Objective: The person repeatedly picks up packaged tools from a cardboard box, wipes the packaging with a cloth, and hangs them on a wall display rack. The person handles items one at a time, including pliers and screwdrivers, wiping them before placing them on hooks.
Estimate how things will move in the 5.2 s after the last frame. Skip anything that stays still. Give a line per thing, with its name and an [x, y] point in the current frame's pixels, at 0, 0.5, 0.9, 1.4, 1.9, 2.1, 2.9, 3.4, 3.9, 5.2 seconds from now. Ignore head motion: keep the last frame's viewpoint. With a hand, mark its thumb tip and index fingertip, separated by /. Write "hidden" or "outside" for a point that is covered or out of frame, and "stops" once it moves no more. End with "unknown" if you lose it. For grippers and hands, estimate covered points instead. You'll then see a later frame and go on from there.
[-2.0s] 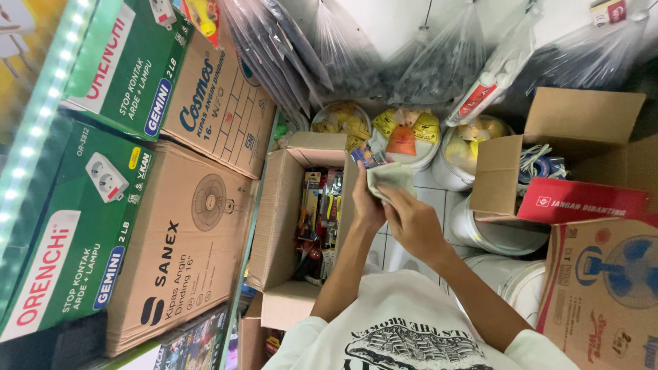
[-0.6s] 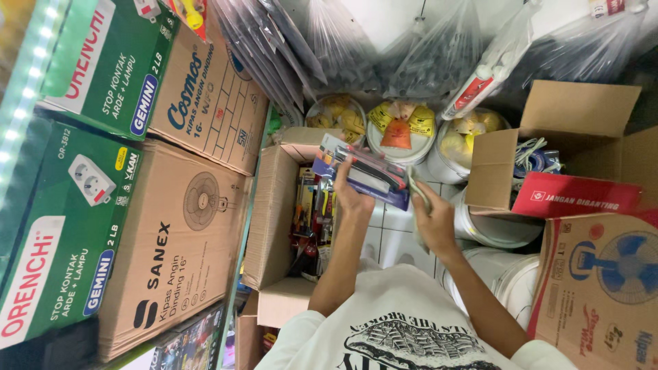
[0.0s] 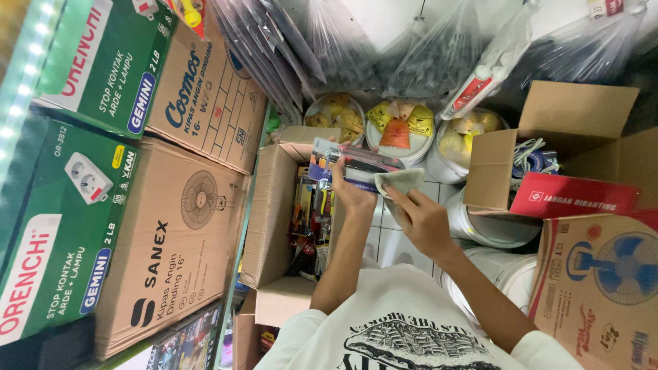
pale green wiping cloth: [399, 185] [438, 178] [402, 181] [457, 215] [459, 219] [459, 221] [482, 194] [448, 135] [403, 81] outside
utility knife in blue blister pack: [356, 166] [367, 175] [379, 183] [390, 187] [419, 205] [420, 204] [405, 183] [383, 130] [394, 74] outside
left hand: [340, 158]/[344, 143] [357, 160]/[360, 138] [369, 160]/[385, 148] [380, 159]/[391, 150] [421, 171]/[421, 169] [420, 170]/[414, 163] [396, 126]/[403, 134] [377, 62]/[378, 70] [369, 23]/[374, 31] outside
right hand: [398, 207]/[389, 186] [454, 178]/[453, 165] [398, 205]/[388, 185] [469, 212]/[461, 209] [456, 188]/[450, 189] [453, 188]/[447, 193] [470, 165]/[463, 170] [437, 109]/[432, 112] [407, 51]/[413, 53] outside

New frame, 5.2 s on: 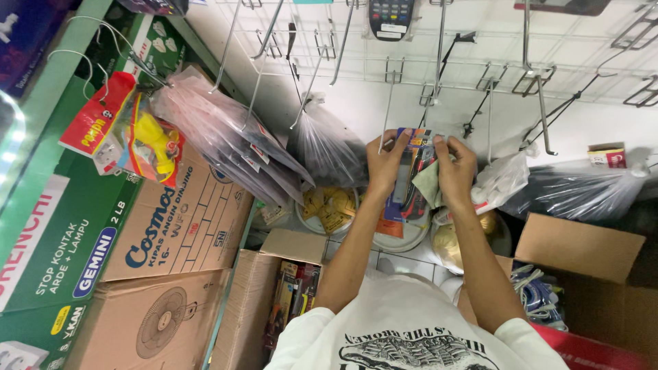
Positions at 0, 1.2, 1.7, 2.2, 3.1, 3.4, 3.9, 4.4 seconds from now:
pale green wiping cloth: [428, 183] [434, 126] [433, 134] [415, 169] [343, 354] outside outside outside
utility knife in blue blister pack: [409, 175] [422, 116] stops
left hand: [409, 132]/[412, 137] [422, 90]/[419, 85] [414, 102]/[409, 93] [392, 162]/[393, 159] [327, 351]/[326, 344] outside outside outside
right hand: [436, 140]/[438, 156] [449, 90]/[451, 93] [447, 108]/[455, 99] [435, 150]/[435, 146] [352, 352]/[351, 334] outside outside outside

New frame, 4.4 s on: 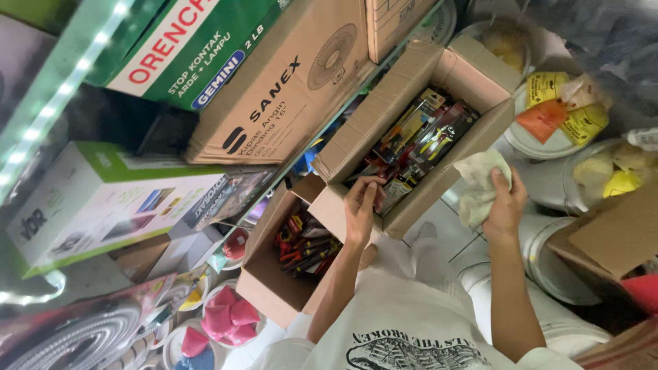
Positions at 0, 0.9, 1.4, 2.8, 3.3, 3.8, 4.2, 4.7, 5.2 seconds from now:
pale green wiping cloth: [479, 185] [468, 126] [468, 123] [494, 176] [521, 226] [505, 227] [525, 215] [511, 236] [496, 218]
yellow-handled pliers in blister pack: hidden [447, 133] [444, 132] [438, 194] [468, 206] [479, 205] [496, 206] [457, 170] [465, 180]
left hand: [374, 184]/[384, 183] [441, 141]/[431, 122] [438, 146]/[429, 132] [440, 196]/[438, 173] [468, 210]/[464, 181] [481, 205]/[478, 180] [499, 207]/[493, 184] [463, 171]/[449, 150] [471, 178]/[461, 162]
right hand: [498, 169]/[492, 166] [483, 120]/[482, 126] [482, 117]/[480, 124] [487, 175]/[501, 168] [544, 223]/[542, 210] [513, 221]/[515, 210] [518, 222]/[527, 214] [528, 235]/[525, 226] [492, 229]/[497, 213]

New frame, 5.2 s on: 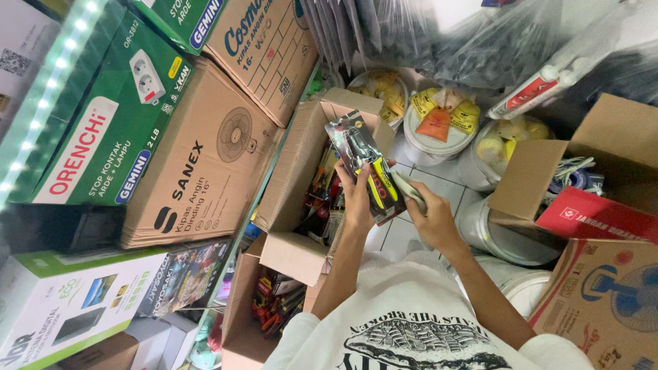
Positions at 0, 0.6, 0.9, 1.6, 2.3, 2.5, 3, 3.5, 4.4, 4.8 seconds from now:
pale green wiping cloth: [407, 189] [393, 191] [419, 213] [404, 228] [385, 190] [395, 199] [398, 192] [445, 162] [434, 146] [400, 190]
yellow-handled pliers in blister pack: [366, 169] [364, 171] [344, 165] [342, 166] [353, 160] [351, 170] [354, 167] [390, 179] [400, 185] [386, 184]
left hand: [367, 165]/[357, 156] [351, 173]/[355, 163] [327, 162]/[330, 151] [336, 164]/[330, 153] [351, 163]/[348, 152] [335, 161]/[342, 151] [333, 160]/[367, 150] [375, 165]/[382, 152] [379, 185]/[394, 161] [370, 180]/[377, 162]
right hand: [408, 199]/[407, 185] [392, 210]/[389, 192] [423, 204]/[418, 197] [410, 212]/[403, 208] [394, 223]/[382, 200] [416, 222]/[405, 206] [410, 219]/[392, 211] [462, 154]/[457, 146] [433, 145]/[432, 131] [408, 178]/[405, 164]

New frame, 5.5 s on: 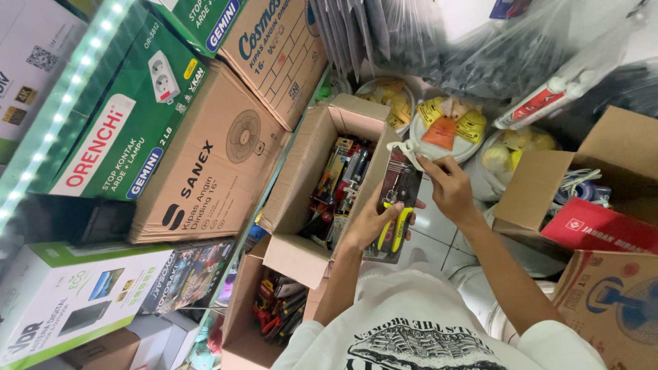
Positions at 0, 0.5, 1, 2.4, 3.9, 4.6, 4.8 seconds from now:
pale green wiping cloth: [407, 152] [426, 187] [429, 181] [430, 139] [396, 192] [398, 197] [399, 198]
yellow-handled pliers in blister pack: [396, 206] [400, 193] [401, 203] [404, 201] [383, 176] [383, 172] [372, 171]
left hand: [403, 203]/[404, 180] [403, 184]/[384, 159] [388, 189]/[410, 191] [384, 182]/[406, 185] [363, 166]/[388, 165] [375, 164]/[385, 160] [367, 164]/[375, 158]
right hand: [430, 172]/[420, 156] [432, 180]/[422, 169] [448, 175]/[442, 162] [418, 159]/[415, 138] [386, 221]/[377, 196] [409, 226]/[396, 205] [421, 226]/[392, 214]

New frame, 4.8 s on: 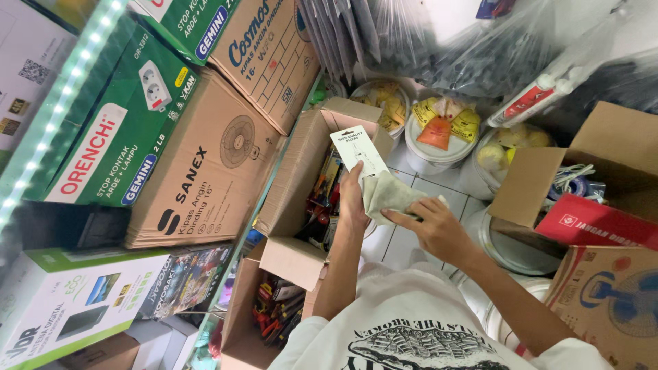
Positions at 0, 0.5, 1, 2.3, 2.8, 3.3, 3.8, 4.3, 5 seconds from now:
pale green wiping cloth: [391, 196] [455, 190] [505, 180] outside outside outside outside outside outside
yellow-handled pliers in blister pack: [365, 171] [382, 180] [447, 155] outside outside outside outside outside outside
left hand: [360, 164]/[368, 158] [371, 170]/[385, 163] [438, 140]/[428, 122] outside outside outside outside outside outside
right hand: [413, 223]/[384, 212] [486, 181]/[473, 184] [490, 146]/[479, 144] outside outside outside outside outside outside

